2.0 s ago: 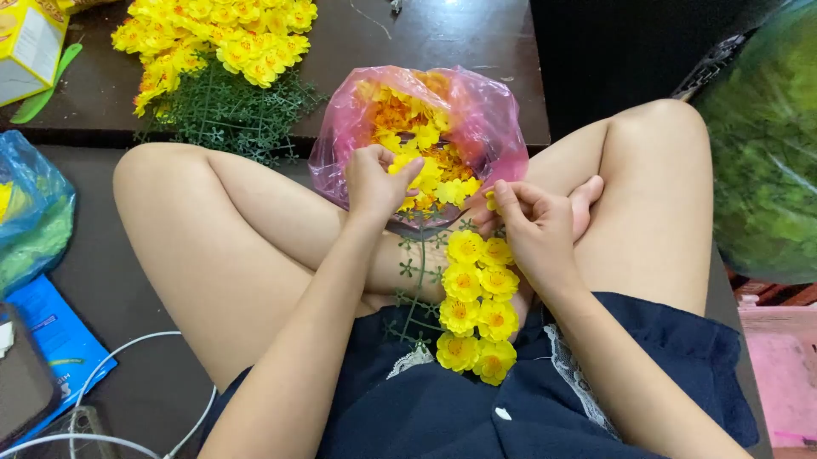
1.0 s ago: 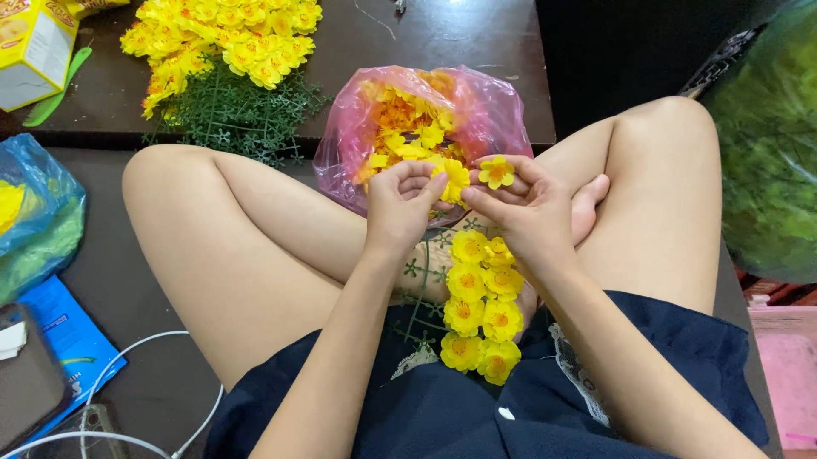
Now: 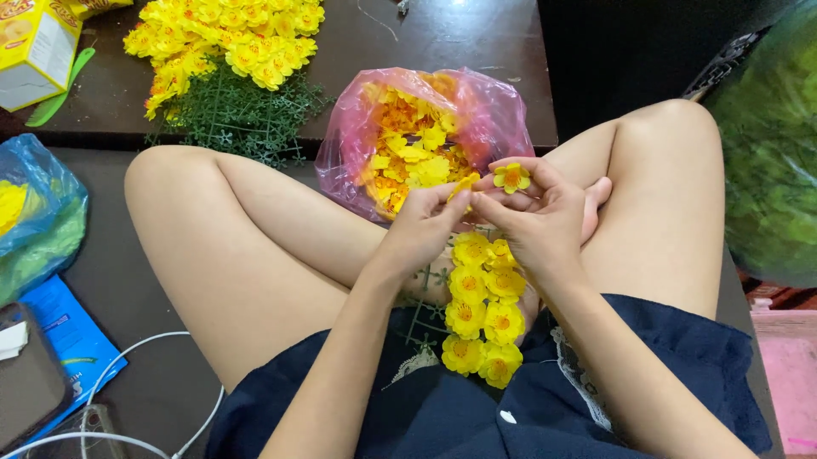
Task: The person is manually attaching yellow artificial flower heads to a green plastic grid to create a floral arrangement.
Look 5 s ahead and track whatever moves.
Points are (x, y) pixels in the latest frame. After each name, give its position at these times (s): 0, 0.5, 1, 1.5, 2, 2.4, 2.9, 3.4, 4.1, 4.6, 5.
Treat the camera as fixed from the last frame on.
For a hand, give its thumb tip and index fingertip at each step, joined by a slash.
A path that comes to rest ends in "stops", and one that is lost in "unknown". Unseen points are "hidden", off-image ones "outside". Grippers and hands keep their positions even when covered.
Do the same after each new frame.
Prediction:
yellow flower head with orange center: (512, 177) (516, 171) (542, 173) (537, 168) (526, 179) (550, 177) (603, 180) (507, 143) (471, 175) (467, 181) (475, 178)
yellow fabric petal layer: (463, 187) (472, 188) (484, 184) (472, 178) (483, 190) (486, 179) (480, 183) (424, 185) (434, 182) (440, 186) (448, 186)
yellow fabric petal layer: hidden hidden hidden hidden hidden (498, 199) (542, 194) (457, 188) hidden hidden hidden
left hand: (472, 188)/(482, 191) (471, 181)/(464, 189) (465, 219)/(472, 148) (477, 174)/(467, 162) (475, 164)/(479, 179) (469, 148)/(477, 166) (477, 170)/(470, 178) (441, 178)/(429, 172) (456, 172)/(458, 168) (455, 175)/(459, 167) (469, 174)/(479, 165)
right hand: (469, 201)/(497, 162) (466, 193)/(504, 158) (501, 173)/(532, 156) (494, 175)/(522, 153) (489, 191)/(515, 164) (505, 187)/(532, 159) (559, 177)/(594, 162) (477, 153)/(493, 142) (466, 189)/(473, 173) (460, 192)/(471, 179) (474, 183)/(491, 168)

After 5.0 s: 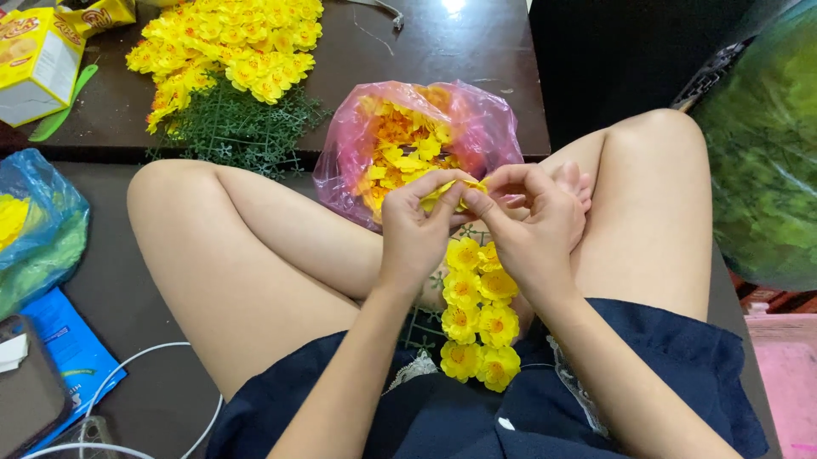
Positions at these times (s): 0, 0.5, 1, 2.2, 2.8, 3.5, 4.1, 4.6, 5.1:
yellow flower head with orange center: (467, 189) (498, 182) (501, 183) (467, 191) (477, 183) (557, 181) (492, 216) (490, 213) (501, 217)
yellow fabric petal layer: (442, 196) (421, 194) (423, 205) (459, 194) (472, 188) hidden hidden hidden hidden
left hand: (462, 185)/(471, 176) (429, 179)/(442, 156) (441, 197)/(438, 197) (452, 194)/(454, 182) (467, 190)/(468, 174) (490, 218)/(490, 216) (471, 213)/(473, 200) (476, 209)/(485, 200) (484, 217)/(496, 209)
right hand: (466, 194)/(482, 179) (494, 182)/(497, 165) (501, 182)/(501, 168) (467, 210)/(473, 188) (477, 189)/(487, 178) (554, 182)/(562, 167) (489, 227)/(498, 204) (488, 216)/(498, 217) (500, 221)/(515, 219)

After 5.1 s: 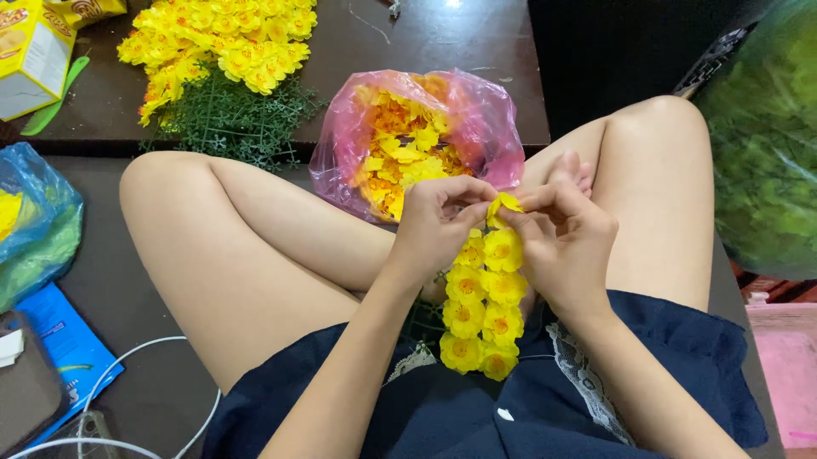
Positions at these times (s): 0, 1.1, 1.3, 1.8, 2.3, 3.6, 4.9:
yellow flower head with orange center: (503, 207) (488, 225) stops
left hand: (486, 207)/(498, 197) (405, 185)/(416, 177) (397, 189)/(401, 177) (410, 189)/(404, 181) (415, 169)/(384, 145) (411, 175)/(406, 170) (433, 176)/(440, 169)
right hand: (502, 211)/(518, 208) (464, 187)/(464, 186) (467, 188)/(464, 184) (468, 178)/(466, 179) (458, 154)/(451, 153) (438, 164)/(432, 159) (440, 191)/(447, 185)

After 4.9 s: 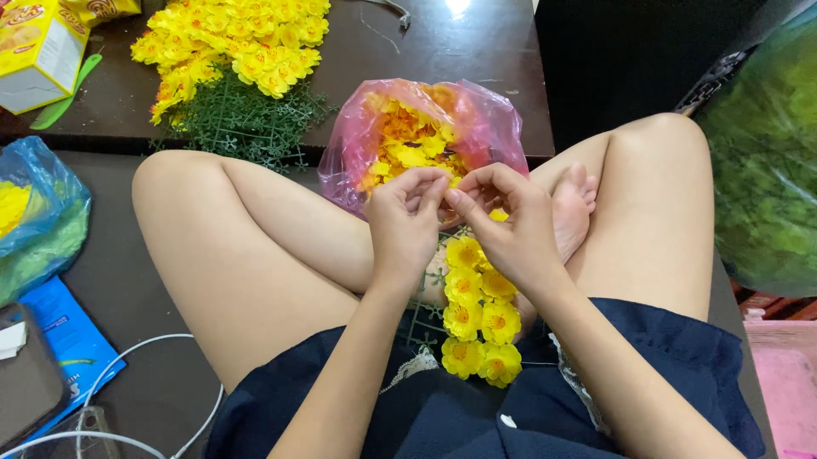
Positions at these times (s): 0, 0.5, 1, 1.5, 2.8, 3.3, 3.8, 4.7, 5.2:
yellow flower head with orange center: hidden (457, 181) (498, 186) (507, 189) (449, 144) (474, 150) (486, 156) (526, 165) (525, 166)
left hand: (442, 181)/(448, 174) (451, 182)/(463, 176) (414, 174)/(416, 174) (410, 134)/(410, 128) (428, 142)/(427, 137) (460, 153)/(460, 141) (473, 162)/(482, 145) (439, 199)/(439, 179) (443, 186)/(455, 171)
right hand: (448, 196)/(455, 189) (453, 186)/(463, 184) (505, 175)/(497, 171) (506, 185)/(497, 178) (450, 159)/(447, 139) (471, 167)/(475, 151) (479, 162)/(491, 149) (525, 157)/(525, 147) (528, 157)/(527, 149)

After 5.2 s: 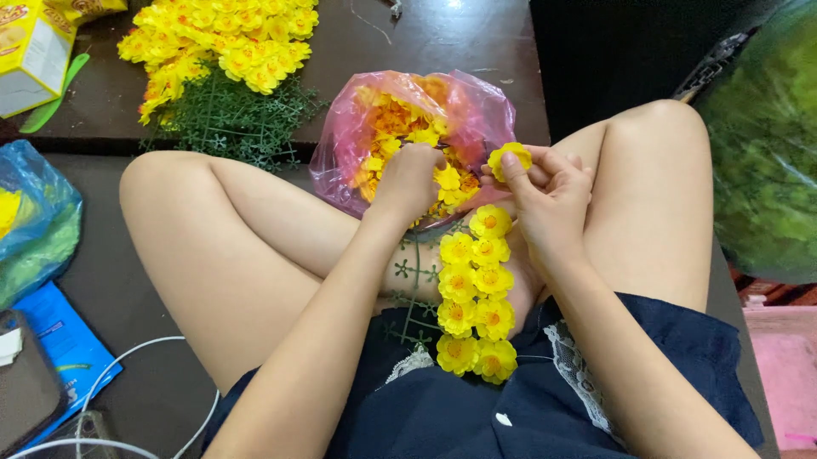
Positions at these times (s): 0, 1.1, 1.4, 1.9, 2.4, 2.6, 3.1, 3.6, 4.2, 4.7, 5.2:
yellow flower head with orange center: (509, 161) (505, 162) (507, 141) (457, 176) (455, 178) (456, 182) (459, 181) (465, 174) (501, 163) (480, 194) (471, 202)
yellow fabric petal layer: hidden (457, 188) (437, 189) (434, 175) (446, 180) (450, 184) (455, 184) hidden hidden hidden hidden
left hand: (430, 182)/(442, 167) (458, 189)/(439, 176) (433, 182)/(418, 177) (420, 166)/(413, 166) (446, 173)/(445, 164) (442, 179)/(447, 168) (443, 178)/(448, 168) (445, 170)/(453, 165) (441, 208)/(440, 198) (454, 214)/(457, 209) (457, 193)/(471, 190)
right hand: (511, 151)/(511, 143) (486, 179)/(514, 144) (484, 160)/(514, 128) (448, 188)/(458, 162) (449, 193)/(457, 178) (452, 193)/(458, 182) (457, 187)/(465, 178) (457, 173)/(482, 143) (488, 170)/(502, 145) (477, 214)/(490, 177) (476, 210)/(480, 201)

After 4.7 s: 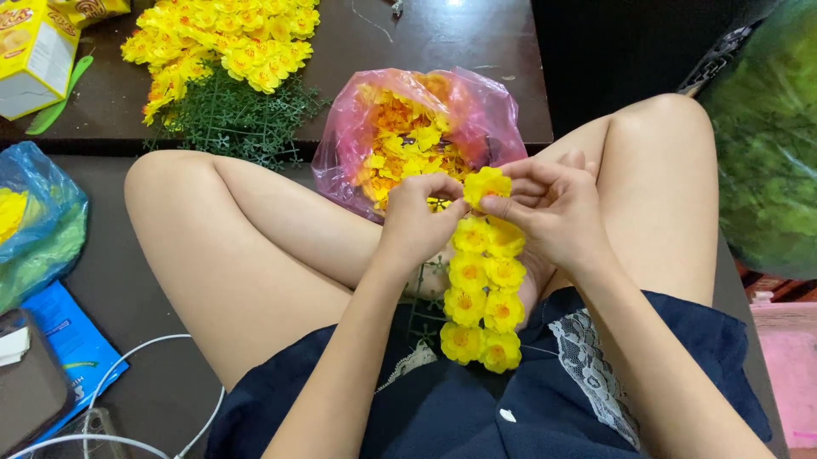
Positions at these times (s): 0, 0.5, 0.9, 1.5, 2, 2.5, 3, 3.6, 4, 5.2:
yellow flower head with orange center: (486, 187) (478, 194) (477, 203) (478, 207) (478, 210) (479, 203) (484, 198) (491, 196) (465, 212) (465, 212)
left hand: (460, 207)/(463, 202) (464, 185)/(477, 183) (470, 187)/(484, 188) (471, 187)/(487, 183) (477, 187)/(487, 186) (471, 190)/(487, 190) (470, 198)/(477, 189) (486, 201)/(495, 197) (394, 174)/(387, 173) (425, 181)/(422, 163)
right hand: (483, 207)/(496, 170) (483, 202)/(487, 193) (482, 213)/(490, 207) (489, 208)/(494, 209) (487, 211)/(491, 208) (489, 209)/(494, 206) (489, 203)/(496, 200) (498, 201)/(510, 192) (467, 195)/(480, 180) (470, 156)/(467, 146)

